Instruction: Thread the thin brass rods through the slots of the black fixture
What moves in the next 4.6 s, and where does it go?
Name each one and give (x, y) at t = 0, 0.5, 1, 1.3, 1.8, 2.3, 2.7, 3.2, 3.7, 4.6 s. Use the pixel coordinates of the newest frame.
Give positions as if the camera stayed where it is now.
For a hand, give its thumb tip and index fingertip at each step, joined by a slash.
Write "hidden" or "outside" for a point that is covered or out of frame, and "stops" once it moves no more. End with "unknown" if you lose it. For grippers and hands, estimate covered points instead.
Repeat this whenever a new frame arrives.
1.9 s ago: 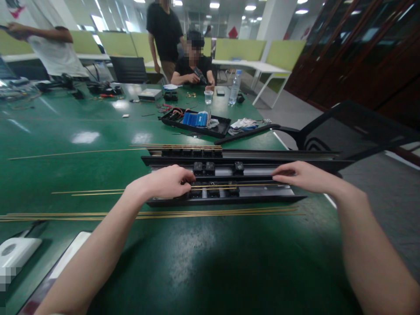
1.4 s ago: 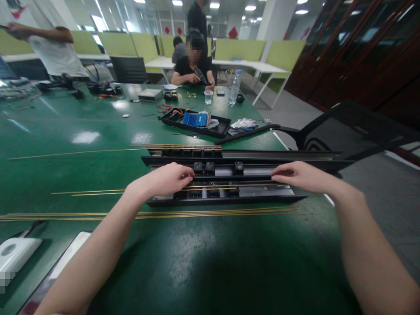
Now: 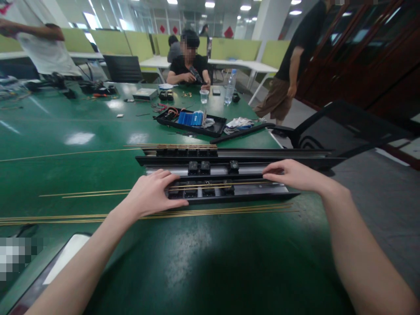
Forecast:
right hand: (264, 176)/(261, 177) (264, 177)/(261, 178) (262, 176)/(258, 177) (258, 176)/(254, 176) (257, 176)/(252, 176) (257, 176)/(253, 176) (256, 177)/(253, 176) (256, 177)/(253, 177) (256, 177)/(252, 177) (244, 181)/(239, 180)

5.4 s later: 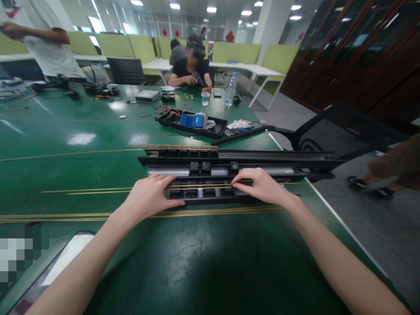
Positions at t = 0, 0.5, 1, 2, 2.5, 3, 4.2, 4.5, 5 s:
right hand: (235, 185)/(233, 186) (239, 185)/(236, 187) (244, 185)/(241, 187) (252, 187)/(253, 188) (259, 187)/(260, 187) (266, 186)/(268, 187) (282, 185)/(282, 187) (285, 185)/(285, 187) (286, 179)/(284, 179)

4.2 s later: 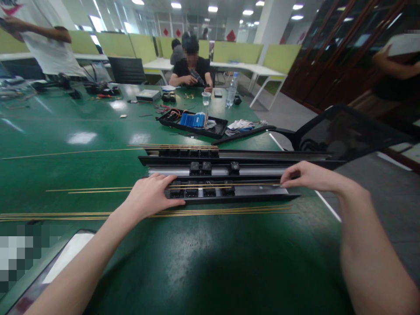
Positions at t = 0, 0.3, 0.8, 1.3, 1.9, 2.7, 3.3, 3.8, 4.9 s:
right hand: (283, 185)/(283, 187) (286, 186)/(286, 187) (286, 179)/(284, 179) (281, 172)/(279, 172) (246, 187)/(240, 179) (237, 186)/(234, 184) (237, 187)/(234, 188) (238, 186)/(236, 188) (251, 187)/(252, 188)

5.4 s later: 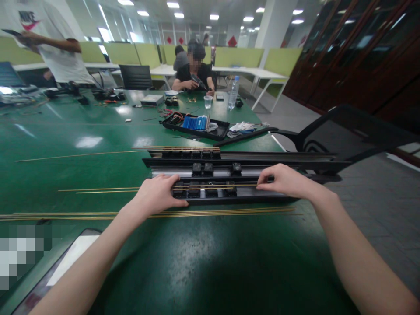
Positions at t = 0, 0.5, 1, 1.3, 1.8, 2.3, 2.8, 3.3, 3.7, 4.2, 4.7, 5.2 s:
right hand: (258, 187)/(260, 189) (263, 187)/(266, 189) (270, 187)/(273, 189) (274, 187)/(275, 189) (278, 187)/(279, 188) (284, 187)/(284, 189) (288, 186)/(288, 188) (289, 186)/(288, 186) (284, 183)/(284, 183) (281, 178)/(281, 179) (279, 179)/(278, 179) (278, 179)/(277, 179)

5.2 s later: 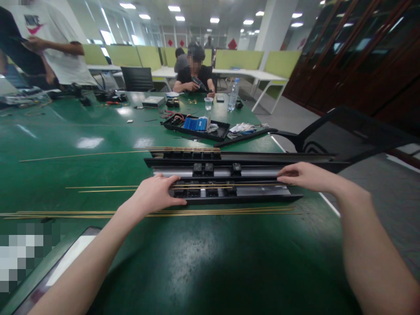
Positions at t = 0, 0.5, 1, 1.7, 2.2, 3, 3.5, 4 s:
right hand: (278, 179)/(276, 179) (277, 180)/(276, 179) (274, 178)/(272, 178) (240, 186)/(235, 187) (241, 185)/(239, 187) (247, 185)/(245, 186) (252, 186)/(251, 187) (262, 187)/(262, 188)

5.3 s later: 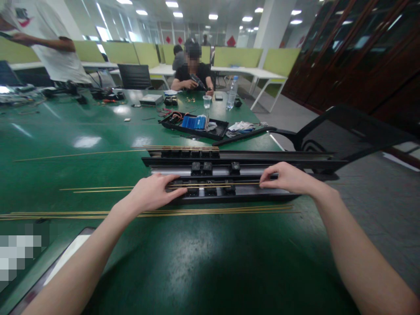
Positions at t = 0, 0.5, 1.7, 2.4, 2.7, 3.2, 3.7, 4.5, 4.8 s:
left hand: (186, 189)/(179, 176) (186, 185)/(178, 175) (189, 186)/(180, 177) (187, 178)/(179, 177) (196, 193)/(185, 178) (196, 198)/(187, 178) (195, 198)/(185, 178) (192, 198)/(183, 171) (191, 199)/(182, 169)
right hand: (261, 186)/(261, 187) (261, 186)/(261, 187) (234, 188)/(235, 189) (254, 176)/(255, 178) (239, 182)/(237, 182) (235, 184)/(236, 185) (236, 183)/(238, 185) (243, 183)/(244, 186) (247, 183)/(249, 186)

